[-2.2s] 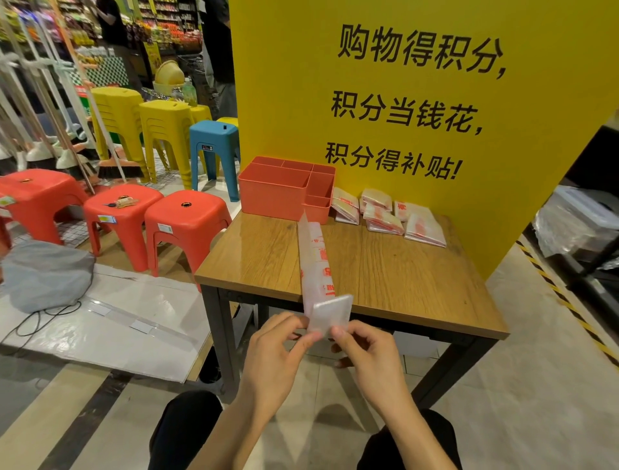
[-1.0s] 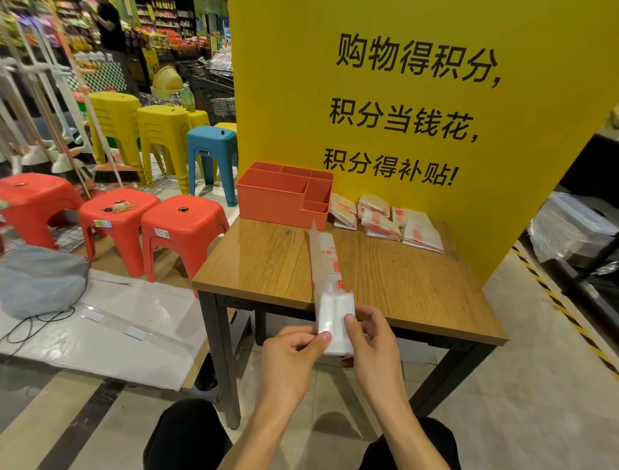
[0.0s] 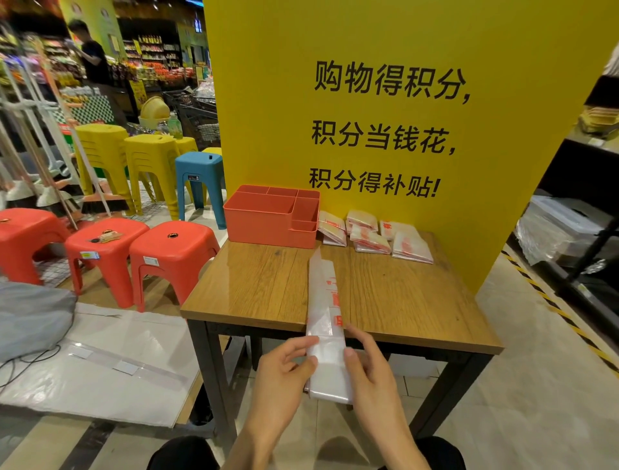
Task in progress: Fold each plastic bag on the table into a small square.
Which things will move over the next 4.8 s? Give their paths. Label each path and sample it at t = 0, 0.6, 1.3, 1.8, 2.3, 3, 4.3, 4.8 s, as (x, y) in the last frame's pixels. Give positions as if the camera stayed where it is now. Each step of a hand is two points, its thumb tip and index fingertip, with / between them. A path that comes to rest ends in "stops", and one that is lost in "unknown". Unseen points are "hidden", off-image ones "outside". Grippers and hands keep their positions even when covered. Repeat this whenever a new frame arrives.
clear plastic bag with red print: (327, 334) (333, 331) (338, 346) (346, 358) (346, 362) (342, 359) (327, 355) (328, 361)
left hand: (312, 359)/(317, 340) (317, 361)/(325, 356) (315, 356)/(323, 337) (334, 352)/(350, 360) (342, 350)/(347, 366) (325, 338)/(318, 317) (328, 328)/(337, 334) (338, 318)/(321, 331)
right hand: (346, 351)/(344, 329) (352, 352)/(336, 355) (354, 357)/(339, 360) (360, 363)/(347, 367) (361, 359)/(351, 353) (355, 352)/(360, 340) (336, 348)/(341, 341) (331, 351)/(341, 346)

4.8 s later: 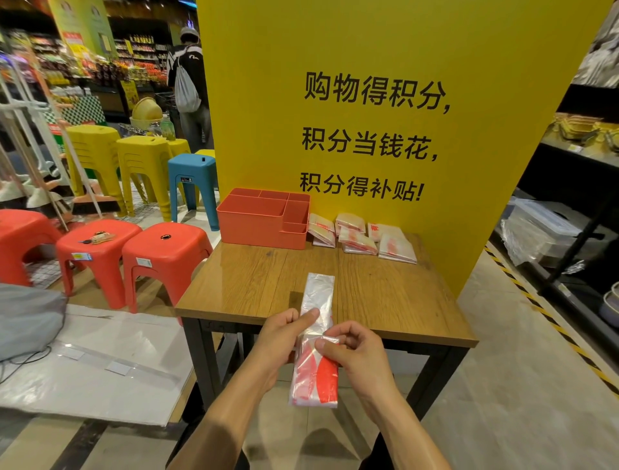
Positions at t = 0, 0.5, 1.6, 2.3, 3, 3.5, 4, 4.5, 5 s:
clear plastic bag with red print: (314, 354) (323, 346) (334, 358) (331, 343) (340, 286) (344, 299) (340, 300) (341, 303) (338, 311)
left hand: (324, 314)/(309, 327) (318, 331)/(317, 315) (325, 345)/(332, 331) (323, 314)/(330, 319) (337, 285)/(331, 278) (342, 299)/(332, 298) (335, 301)/(340, 282) (334, 305)/(339, 286) (334, 321)/(338, 295)
right hand: (318, 345)/(327, 340) (329, 337)/(332, 324) (356, 305)/(336, 323) (348, 307)/(342, 320) (357, 288)/(364, 285) (354, 294)/(353, 294) (336, 317)/(347, 287) (341, 315)/(346, 288) (337, 330)/(342, 298)

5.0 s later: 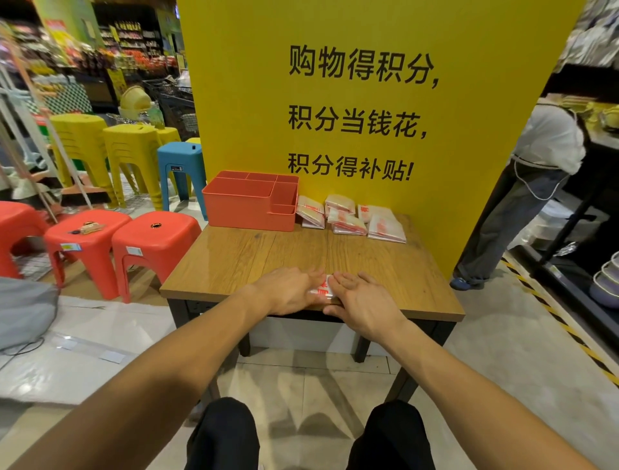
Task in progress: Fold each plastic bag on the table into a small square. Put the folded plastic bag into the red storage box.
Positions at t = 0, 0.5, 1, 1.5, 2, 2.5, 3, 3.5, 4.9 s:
clear plastic bag with red print: (325, 289) (328, 265) (350, 224) (347, 224) (339, 205) (270, 199) (229, 216) (232, 220) (231, 223)
left hand: (322, 298)/(326, 273) (314, 266)/(317, 246) (291, 267)/(295, 240) (292, 253)/(294, 246) (272, 180)/(277, 176) (210, 175)/(219, 181) (205, 180)/(219, 184) (206, 182)/(219, 189) (213, 174)/(221, 183)
right hand: (324, 307)/(330, 276) (346, 271)/(339, 257) (375, 230)/(368, 215) (377, 225)/(357, 205) (358, 194)/(344, 184) (284, 196)/(272, 176) (236, 196)/(231, 194) (230, 205)/(231, 203) (324, 186)/(335, 186)

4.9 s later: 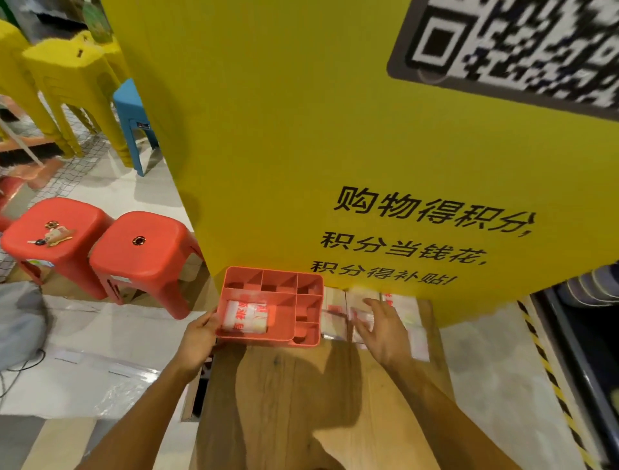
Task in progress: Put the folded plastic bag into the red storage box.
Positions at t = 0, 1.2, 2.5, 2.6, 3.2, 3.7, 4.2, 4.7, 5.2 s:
folded red-printed plastic bag: (362, 325) (379, 326) (255, 310) (249, 311) (236, 311) (233, 310) (237, 313) (241, 317) (241, 317)
folded red-printed plastic bag: (334, 326) (327, 331) (206, 323) (208, 329) (214, 334) (214, 334) (219, 323) (256, 299) (264, 309)
left hand: (224, 310)/(233, 310) (344, 348)/(354, 331) (203, 318)/(201, 298) (205, 322)/(207, 308) (210, 323)/(210, 316) (210, 322)/(210, 313) (213, 315)/(213, 307) (218, 322)/(221, 310) (217, 331)/(223, 310)
right hand: (356, 320)/(366, 306) (395, 327)/(388, 323) (267, 312)/(265, 299) (258, 312)/(254, 296) (241, 317)/(242, 315) (230, 309)/(232, 323) (226, 313)/(223, 311) (264, 298)/(265, 297) (284, 318)/(271, 311)

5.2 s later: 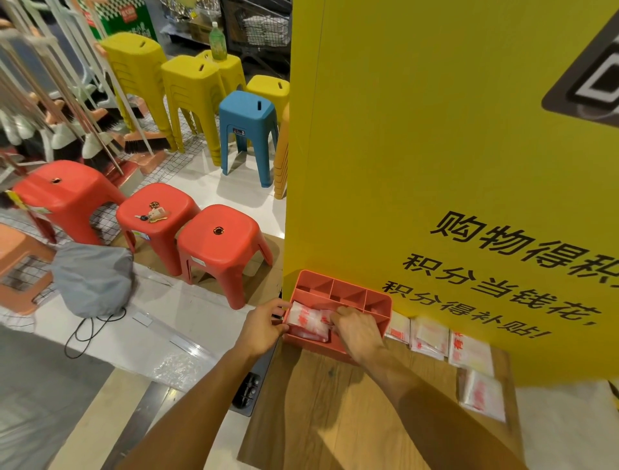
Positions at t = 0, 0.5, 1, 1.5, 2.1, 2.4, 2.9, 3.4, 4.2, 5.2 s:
folded red-printed plastic bag: (329, 318) (331, 320) (340, 324) (340, 324) (340, 324) (340, 324) (340, 324) hidden hidden hidden
folded red-printed plastic bag: (430, 335) (430, 335) (430, 335) (422, 334) (480, 353) (495, 363) (456, 329) (334, 322) (305, 315) (307, 318)
folded red-printed plastic bag: hidden hidden hidden (417, 347) (430, 340) (422, 351) (395, 326) (300, 304) (289, 302) (304, 295)
left hand: (284, 327)/(294, 308) (287, 325)/(294, 309) (296, 322)/(296, 311) (382, 358)/(388, 357) (421, 347)/(439, 327) (420, 371)/(440, 349) (380, 350)/(414, 323) (297, 320)/(313, 296) (286, 318)/(282, 301) (297, 301)/(299, 287)
right hand: (348, 331)/(336, 321) (344, 330)/(341, 331) (426, 339)/(429, 327) (425, 371)/(435, 345) (483, 397)/(493, 372) (507, 378)/(506, 366) (473, 341)/(470, 330) (349, 337)/(346, 324) (309, 318)/(307, 322) (310, 298)/(308, 288)

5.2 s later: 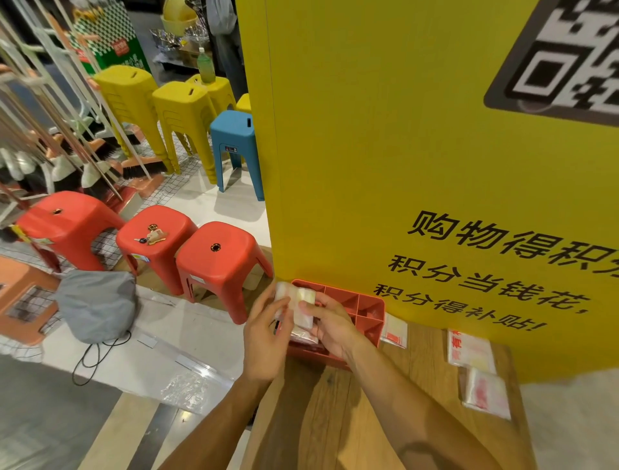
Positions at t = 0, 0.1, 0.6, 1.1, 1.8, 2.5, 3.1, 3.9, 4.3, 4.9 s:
folded red-printed plastic bag: (295, 304) (296, 305) (334, 332) (328, 332) (328, 337) (335, 338) stops
folded red-printed plastic bag: (486, 392) (486, 392) (486, 392) (486, 392) (486, 392) (486, 392) (484, 391) (494, 423) (498, 409) (406, 354)
folded red-printed plastic bag: (395, 330) (395, 330) (395, 330) (395, 330) (395, 330) (395, 330) (395, 330) (394, 317) (365, 312) (308, 301)
left hand: (286, 311)/(287, 297) (284, 305)/(284, 294) (280, 329)/(280, 319) (280, 328)/(282, 321) (289, 327)/(284, 322) (304, 326)/(287, 318) (288, 323)/(282, 323) (405, 343)/(405, 318) (418, 350)/(426, 338) (301, 310)/(308, 287)
right hand: (299, 307)/(298, 297) (301, 307)/(303, 298) (343, 327)/(350, 315) (338, 325)/(347, 309) (349, 336)/(340, 323) (357, 336)/(350, 328) (482, 385)/(513, 397) (497, 422)/(509, 415) (502, 407)/(505, 397) (409, 356)/(415, 349)

